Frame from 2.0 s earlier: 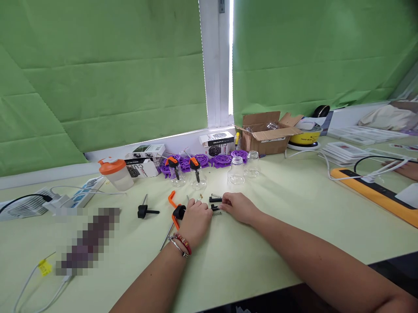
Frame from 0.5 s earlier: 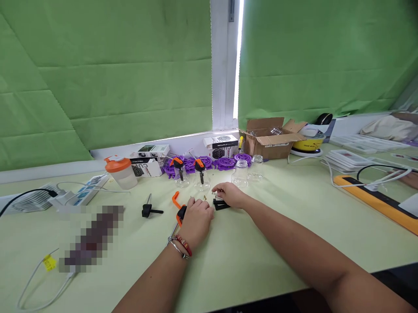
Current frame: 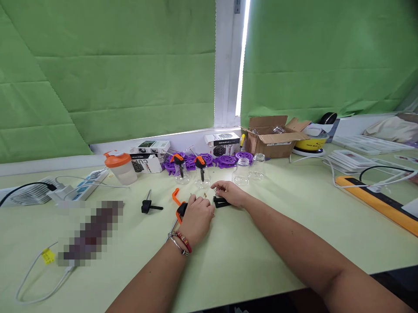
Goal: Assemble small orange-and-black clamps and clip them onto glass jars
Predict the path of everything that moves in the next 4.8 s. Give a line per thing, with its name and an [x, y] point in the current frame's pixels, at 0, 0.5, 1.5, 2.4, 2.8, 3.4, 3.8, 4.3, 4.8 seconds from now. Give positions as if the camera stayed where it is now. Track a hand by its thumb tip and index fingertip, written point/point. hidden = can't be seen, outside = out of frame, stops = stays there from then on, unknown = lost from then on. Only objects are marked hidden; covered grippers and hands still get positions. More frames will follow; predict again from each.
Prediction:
black stopper with metal spout: [182, 209] [182, 209] [184, 207] [200, 202] [197, 209] [199, 209] [195, 210] [196, 214] [197, 220]
orange L-shaped lever: [178, 217] [178, 217] [183, 226] [195, 216] [193, 223] [194, 222] [190, 224] [189, 226] [190, 234]
left hand: [213, 214]/[211, 217] [212, 214]/[211, 216] [188, 214]/[183, 211] [199, 199]/[205, 197] [198, 200]/[201, 207] [201, 202]/[203, 206] [196, 200]/[196, 205] [192, 194]/[189, 201] [187, 197]/[189, 203]
right hand: [217, 193]/[211, 189] [217, 193]/[214, 189] [219, 190]/[216, 193] [206, 207]/[214, 218] [203, 207]/[208, 220] [204, 208]/[207, 211] [203, 208]/[202, 205] [200, 221]/[193, 205] [201, 228]/[195, 214]

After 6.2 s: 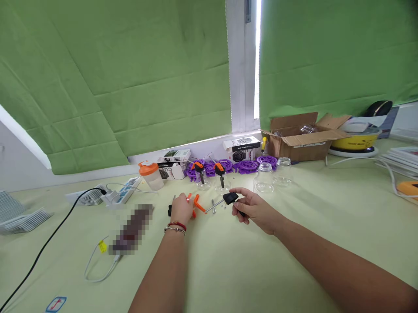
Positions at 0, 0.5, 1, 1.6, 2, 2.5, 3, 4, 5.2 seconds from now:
black stopper with metal spout: [230, 198] [222, 207] [155, 196] hidden hidden hidden hidden [160, 211] [160, 211]
black spout stopper with orange lever: [219, 169] [219, 169] [219, 169] [219, 169] [219, 169] [219, 169] [219, 169] [207, 198] [209, 206]
clear glass jar: [223, 184] [223, 184] [223, 184] [223, 184] [223, 184] [223, 184] [223, 185] [237, 202] [233, 208]
black plastic handle piece: [222, 182] [222, 182] [222, 182] [222, 182] [222, 182] [222, 182] [222, 181] [230, 202] [228, 208]
left hand: [191, 199]/[189, 202] [196, 192]/[197, 198] [163, 193]/[157, 193] [168, 205]/[171, 207] [182, 210]/[176, 204] [173, 208]/[175, 202] [173, 210]/[173, 195] [213, 190]/[211, 199] [204, 196]/[208, 205]
right hand: [234, 204]/[230, 193] [229, 213]/[225, 200] [229, 209]/[227, 194] [237, 197]/[235, 185] [239, 193]/[239, 181] [239, 192]/[238, 180] [218, 192]/[225, 178] [235, 214]/[236, 191] [245, 199]/[235, 195]

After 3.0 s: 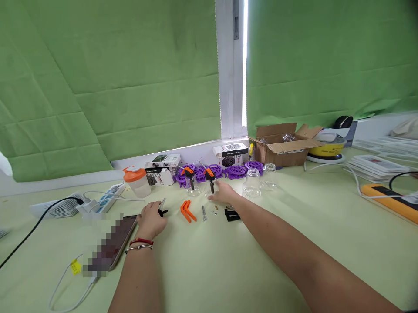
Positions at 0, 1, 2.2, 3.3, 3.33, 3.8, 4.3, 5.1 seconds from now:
black spout stopper with orange lever: [210, 175] [198, 206] [199, 214] [185, 211] [185, 211] [193, 214] [192, 215] [207, 198]
clear glass jar: [213, 191] [227, 209] [224, 215] [265, 193] [271, 194] [285, 189] [283, 192] [282, 193]
black plastic handle piece: [212, 187] [221, 209] [219, 215] [202, 204] [202, 204] [211, 207] [212, 211] [219, 222]
left hand: [160, 219]/[161, 203] [203, 197]/[202, 206] [194, 203]/[198, 212] [180, 198]/[186, 210] [181, 198]/[186, 210] [191, 200]/[192, 211] [192, 201]/[195, 210] [227, 238]/[202, 191]
right hand: [208, 198]/[215, 183] [225, 222]/[227, 197] [235, 205]/[225, 201] [262, 203]/[270, 180] [267, 199]/[278, 177] [281, 199]/[294, 190] [274, 200]/[294, 181] [218, 221]/[215, 228]

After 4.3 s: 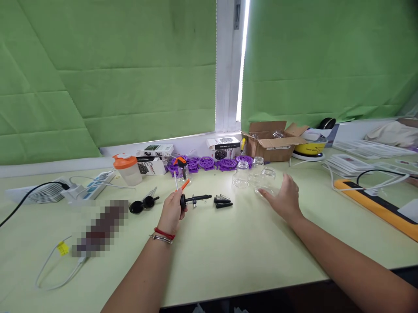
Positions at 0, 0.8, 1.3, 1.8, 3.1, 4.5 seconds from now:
black spout stopper with orange lever: [183, 201] [198, 183] [197, 188] [199, 194] [196, 197] [196, 198]
black plastic handle piece: [202, 197] [208, 206] [208, 208] [207, 210] [203, 209] [203, 209]
left hand: [183, 188]/[186, 197] [215, 221]/[193, 178] [216, 219]/[196, 182] [214, 217]/[203, 191] [207, 213]/[199, 197] [208, 214]/[198, 199]
right hand: [259, 190]/[278, 173] [207, 205]/[204, 212] [208, 208]/[205, 215] [207, 209]/[204, 216] [211, 208]/[201, 207] [212, 209]/[201, 207]

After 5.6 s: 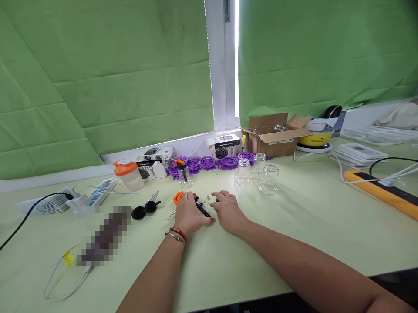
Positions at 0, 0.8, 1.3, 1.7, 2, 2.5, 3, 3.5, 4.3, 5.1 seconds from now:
black spout stopper with orange lever: [196, 199] [182, 193] [184, 199] [187, 211] stops
black plastic handle piece: [204, 211] [193, 208] [208, 207] [228, 214] [230, 211] [230, 210] [233, 213] [224, 212] stops
small metal spring: hidden hidden hidden hidden hidden [224, 215] [224, 212] [224, 207] [225, 200] [224, 195]
left hand: [211, 218]/[198, 200] [198, 213]/[184, 188] [187, 203]/[185, 197] [188, 215]/[186, 215] [194, 217]/[187, 215] [223, 220]/[221, 217] [219, 216]/[218, 221] [217, 214]/[217, 218] [215, 203]/[221, 195] [214, 205]/[217, 191]
right hand: [219, 210]/[211, 211] [201, 209]/[201, 215] [212, 211]/[215, 220] [232, 213]/[231, 215] [231, 207]/[233, 212] [231, 204]/[237, 211] [234, 210]/[240, 214] [229, 213]/[229, 210] [222, 200]/[224, 200] [228, 192]/[224, 195]

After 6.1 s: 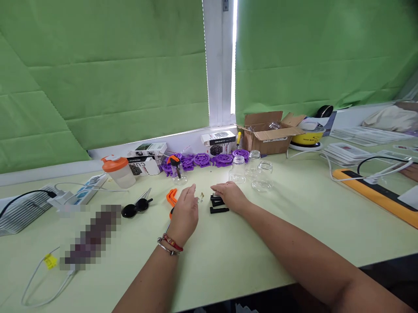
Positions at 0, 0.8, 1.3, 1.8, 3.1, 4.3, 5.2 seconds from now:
black spout stopper with orange lever: [172, 214] [179, 211] [205, 204] [204, 212] [209, 214] [213, 209] [211, 209]
left hand: [195, 198]/[197, 185] [183, 215]/[178, 214] [207, 212]/[204, 205] [203, 205]/[205, 215] [190, 201]/[186, 206] [190, 209]/[189, 206] [189, 203]/[195, 196]

